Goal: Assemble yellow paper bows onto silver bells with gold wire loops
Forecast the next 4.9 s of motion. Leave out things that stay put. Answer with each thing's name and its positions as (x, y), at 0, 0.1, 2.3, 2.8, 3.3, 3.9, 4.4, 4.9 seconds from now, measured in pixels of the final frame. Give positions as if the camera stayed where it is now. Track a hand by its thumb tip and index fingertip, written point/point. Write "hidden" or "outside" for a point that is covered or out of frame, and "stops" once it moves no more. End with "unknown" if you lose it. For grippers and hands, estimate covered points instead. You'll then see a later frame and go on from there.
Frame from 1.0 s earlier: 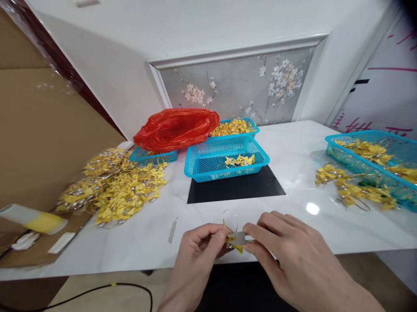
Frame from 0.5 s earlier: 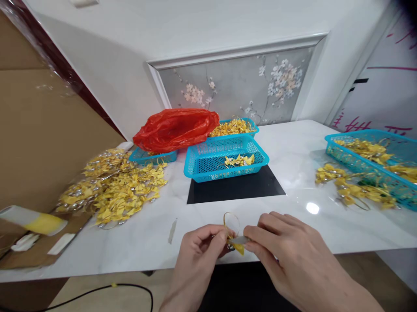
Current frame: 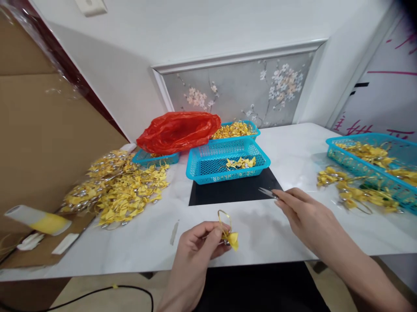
yellow bow bell with gold wire loop: (229, 237) (229, 237) (75, 251) (84, 236) hidden hidden hidden hidden
metal thread snips: (270, 193) (272, 195) (273, 209) (273, 209) hidden hidden hidden hidden
needle with thin yellow thread: hidden hidden hidden hidden (236, 233) (233, 214) (234, 213) hidden
left hand: (226, 223)/(230, 231) (225, 222)/(229, 232) (58, 252)/(60, 247) (80, 228)/(73, 227) unknown

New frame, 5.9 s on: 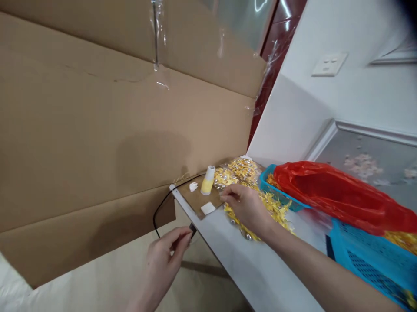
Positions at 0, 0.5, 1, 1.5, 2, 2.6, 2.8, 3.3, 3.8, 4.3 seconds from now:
cone spool of yellow thread: (208, 180) (208, 180) (208, 180) (208, 178) (284, 203) hidden hidden hidden hidden hidden
left hand: (190, 235)/(194, 239) (188, 243)/(191, 242) (186, 225)/(189, 223) (214, 179)/(211, 172) (317, 234)/(293, 194) unknown
right hand: (223, 196)/(223, 202) (216, 195)/(218, 192) (215, 197)/(217, 194) (237, 206)/(230, 208) (356, 248)/(355, 250) unknown

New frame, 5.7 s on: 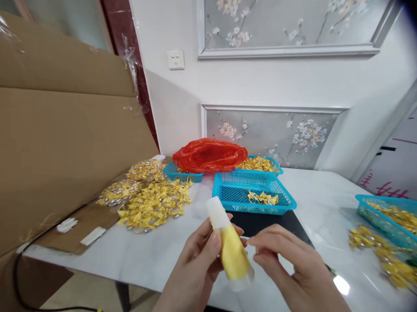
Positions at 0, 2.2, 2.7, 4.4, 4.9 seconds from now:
cone spool of yellow thread: (230, 243) (213, 250) (220, 246) (216, 232) (116, 242)
left hand: (223, 229)/(229, 219) (216, 214)/(240, 212) (216, 211)/(244, 209) (224, 221)/(228, 214) (131, 229)/(136, 211)
right hand: (253, 252)/(244, 247) (336, 252)/(336, 247) (326, 250)/(320, 284) unknown

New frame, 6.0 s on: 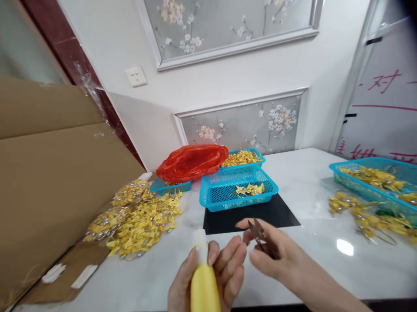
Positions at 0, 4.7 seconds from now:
cone spool of yellow thread: (203, 279) (90, 244)
right hand: (247, 252)/(245, 238) (321, 219)/(320, 251)

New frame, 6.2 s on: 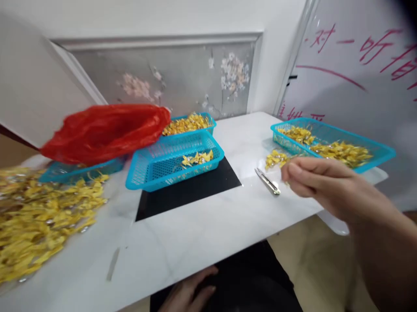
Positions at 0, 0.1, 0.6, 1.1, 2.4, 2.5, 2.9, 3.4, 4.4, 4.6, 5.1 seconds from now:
right hand: (285, 168)/(297, 190) (296, 166)/(302, 186) (284, 242)/(284, 272) (182, 269)/(190, 295) (169, 264)/(176, 282) (158, 274)/(169, 299) (200, 256)/(210, 273) (220, 245)/(221, 257) (162, 306)/outside (169, 299)/outside outside

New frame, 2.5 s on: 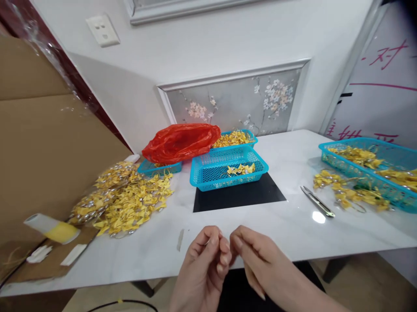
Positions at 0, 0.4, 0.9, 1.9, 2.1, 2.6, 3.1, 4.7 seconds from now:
left hand: (225, 236)/(219, 240) (217, 233)/(212, 241) (219, 241)/(219, 252) (234, 248)/(239, 264) (236, 246)/(239, 261) (230, 250)/(233, 254) (228, 262)/(226, 247) (202, 248)/(203, 254)
right hand: (232, 236)/(237, 258) (260, 234)/(266, 253) (277, 231)/(277, 242) (240, 254)/(251, 288) (241, 254)/(242, 266) (230, 252)/(227, 258) (242, 258)/(243, 281) (211, 253)/(210, 268)

